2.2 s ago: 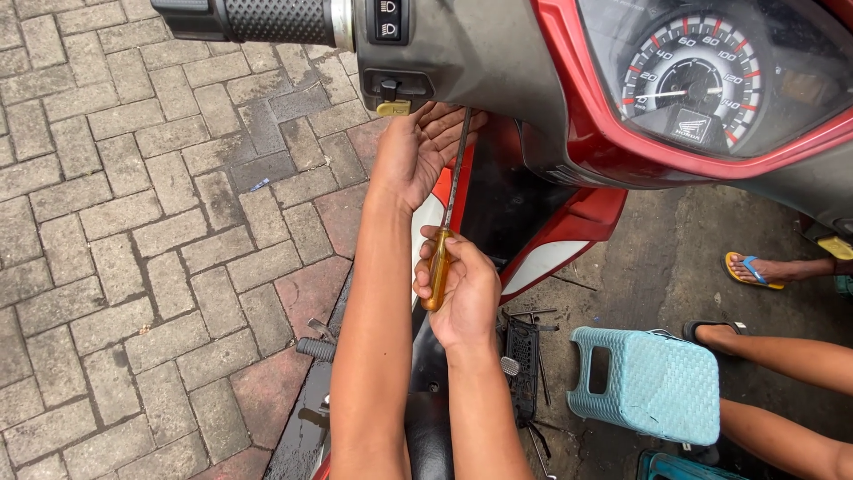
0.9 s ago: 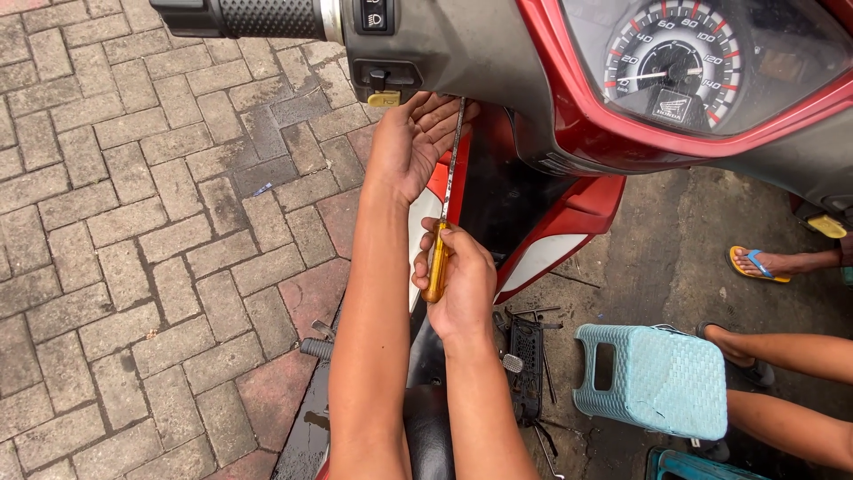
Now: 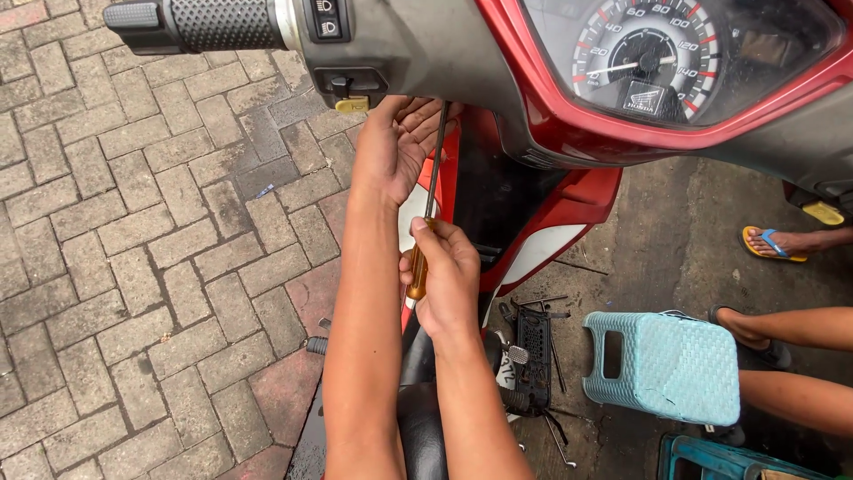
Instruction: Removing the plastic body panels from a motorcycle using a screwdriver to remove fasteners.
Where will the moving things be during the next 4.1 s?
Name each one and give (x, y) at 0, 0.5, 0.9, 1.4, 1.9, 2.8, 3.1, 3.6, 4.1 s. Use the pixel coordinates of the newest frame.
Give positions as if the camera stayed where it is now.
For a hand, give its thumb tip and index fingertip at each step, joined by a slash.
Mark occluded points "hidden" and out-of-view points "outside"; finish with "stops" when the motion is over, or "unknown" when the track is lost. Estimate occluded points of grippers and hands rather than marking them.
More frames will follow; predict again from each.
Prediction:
yellow-handled screwdriver: (431, 207) (430, 206) (453, 215) (456, 221) (459, 216) (395, 203) (339, 443) (605, 354) (621, 407)
left hand: (418, 90)/(436, 91) (423, 98)/(439, 92) (444, 94)/(439, 94) (448, 92)/(446, 113) (427, 98)/(438, 99) (340, 247)/(350, 256) (376, 360)/(370, 324) (581, 390)/(590, 351) (649, 404)/(629, 391)
right hand: (416, 221)/(422, 225) (428, 224)/(412, 223) (454, 241)/(430, 243) (459, 242)/(446, 248) (461, 239)/(436, 237) (382, 242)/(387, 266) (377, 386)/(378, 384) (595, 392)/(607, 387) (598, 451)/(601, 444)

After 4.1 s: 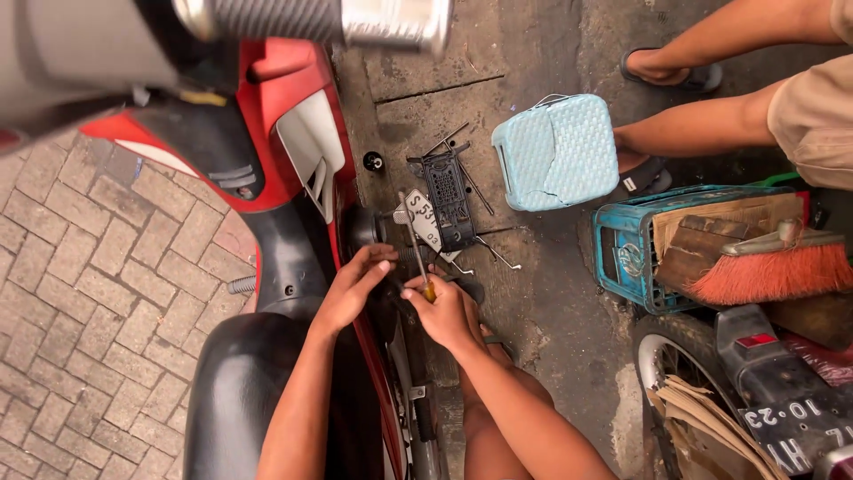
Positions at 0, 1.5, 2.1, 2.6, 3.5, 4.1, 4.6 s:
yellow-handled screwdriver: (417, 253) (450, 146) (397, 159) (456, 192) (464, 198) stops
small curved black cover panel: (287, 253) (287, 253) (287, 253) (287, 253) (287, 253) (287, 253) (291, 233)
left hand: (386, 262)/(393, 248) (114, 29)/(124, 45) (413, 236)/(416, 236) (442, 217)/(444, 214) (473, 245)/(468, 244) (309, 247)/(293, 245) (334, 217)/(253, 227)
right hand: (407, 296)/(408, 290) (448, 153)/(449, 155) (391, 164)/(395, 163) (462, 199)/(464, 198) (488, 218)/(488, 215) (435, 210)/(435, 204) (417, 272)/(416, 265)

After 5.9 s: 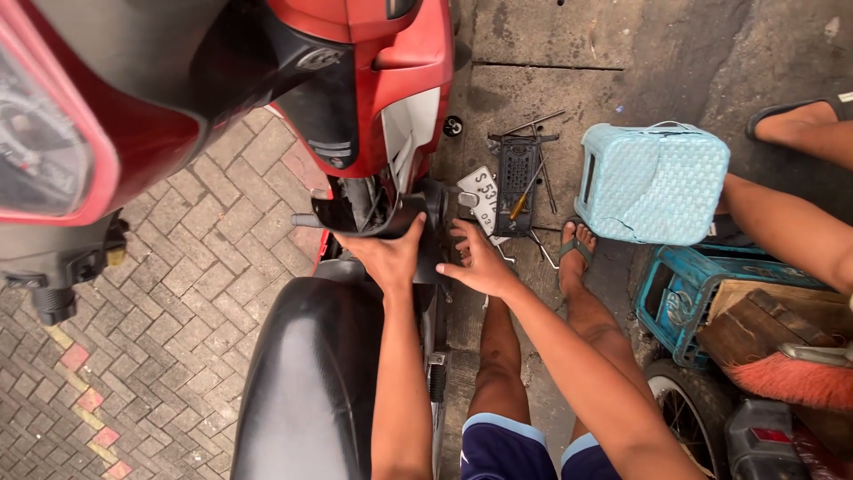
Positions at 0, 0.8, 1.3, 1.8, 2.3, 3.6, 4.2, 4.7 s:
small curved black cover panel: (393, 229) (537, 168) (488, 187) (499, 203) (478, 192) stops
left hand: (422, 215)/(328, 219) (499, 186)/(478, 176) (474, 188)/(465, 180) (472, 214)/(464, 207) (477, 218)/(473, 211) (455, 219)/(444, 208) (334, 60)/(244, 58) (284, 96)/(195, 96)
right hand: (439, 268)/(456, 223) (551, 173)/(566, 161) (496, 194)/(505, 188) (509, 207)/(519, 205) (484, 201)/(492, 200) (516, 220)/(518, 214) (486, 282)/(484, 268) (505, 309)/(502, 299)

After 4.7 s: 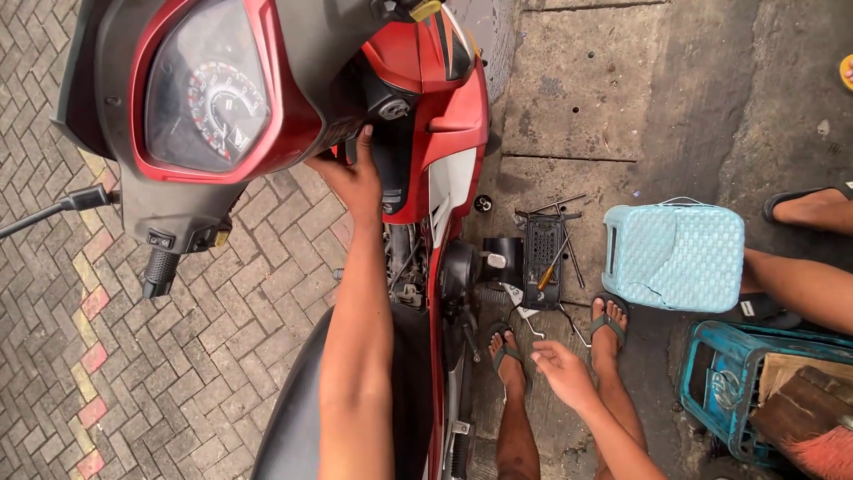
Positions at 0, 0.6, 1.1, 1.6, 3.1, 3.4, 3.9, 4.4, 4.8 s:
black Y-shaped ignition cover panel: (386, 147) (383, 146) (376, 146) (375, 144) (424, 227) (552, 267) (565, 258) (526, 270) (504, 278)
left hand: (364, 128)/(301, 127) (343, 140)/(304, 129) (316, 143)/(314, 137) (325, 148)/(331, 148) (380, 227)/(358, 205) (418, 275)/(416, 258) (452, 288)/(447, 275) (496, 314)/(489, 305) (485, 314)/(480, 306)
right hand: (535, 354)/(531, 346) (442, 208)/(458, 170) (405, 111)/(412, 102) (405, 110)/(396, 103) (479, 189)/(475, 178) (630, 223)/(629, 218) (621, 238)/(623, 234) (563, 233)/(563, 232) (527, 244)/(526, 246)

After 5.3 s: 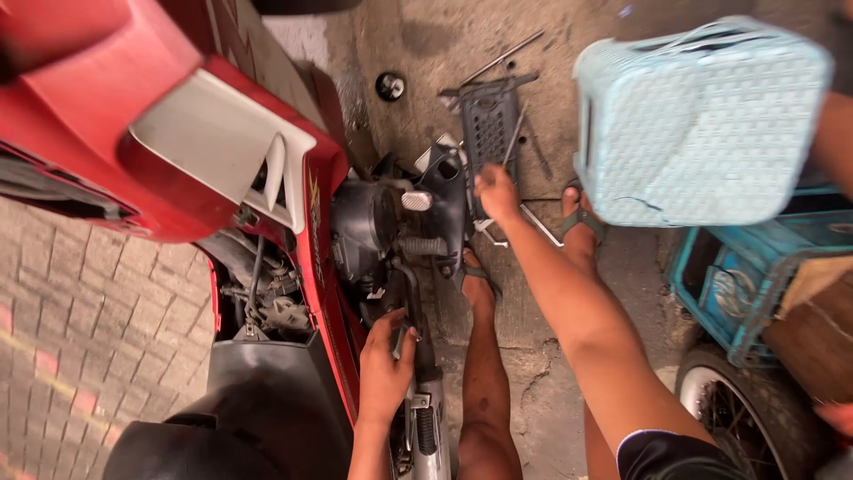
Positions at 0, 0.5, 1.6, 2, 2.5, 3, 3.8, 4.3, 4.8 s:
red triangular front panel: hidden hidden hidden hidden hidden outside (494, 116) (417, 125) (445, 110)
left hand: (410, 331)/(404, 312) (177, 356)/(43, 322) unknown
right hand: (479, 177)/(482, 171) (551, 288)/(548, 277) unknown

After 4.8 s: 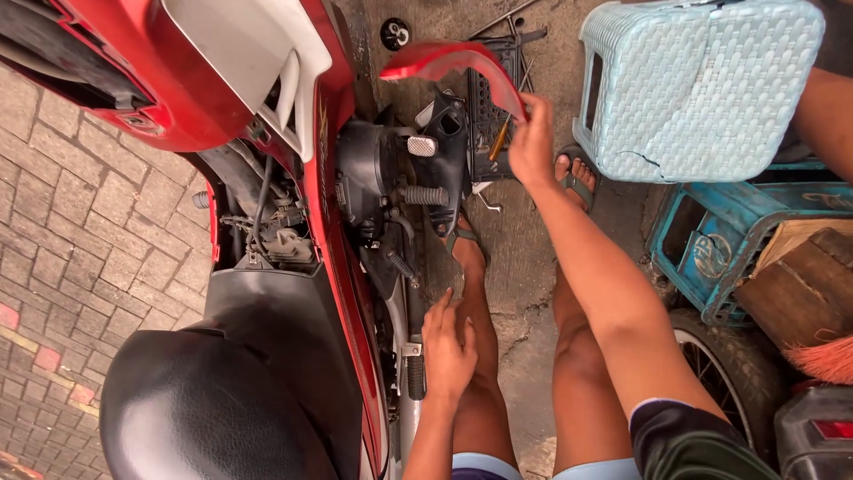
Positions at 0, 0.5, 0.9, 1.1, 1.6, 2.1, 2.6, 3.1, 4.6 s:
red triangular front panel: (460, 67) (517, 97) (442, 121) (425, 117) (420, 107) (420, 96) stops
left hand: (466, 320)/(462, 301) (470, 309)/(466, 290) (474, 309)/(472, 293) (479, 312)/(477, 295) (469, 312)/(469, 297) (465, 310)/(465, 296) (464, 307)/(462, 294) (459, 269)/(459, 257) outside
right hand: (525, 127)/(520, 97) (577, 156)/(562, 133) (498, 170)/(476, 152) (491, 171)/(462, 146) (468, 177)/(463, 150) (458, 174)/(466, 152) (460, 166)/(468, 148) (468, 191)/(476, 177) outside

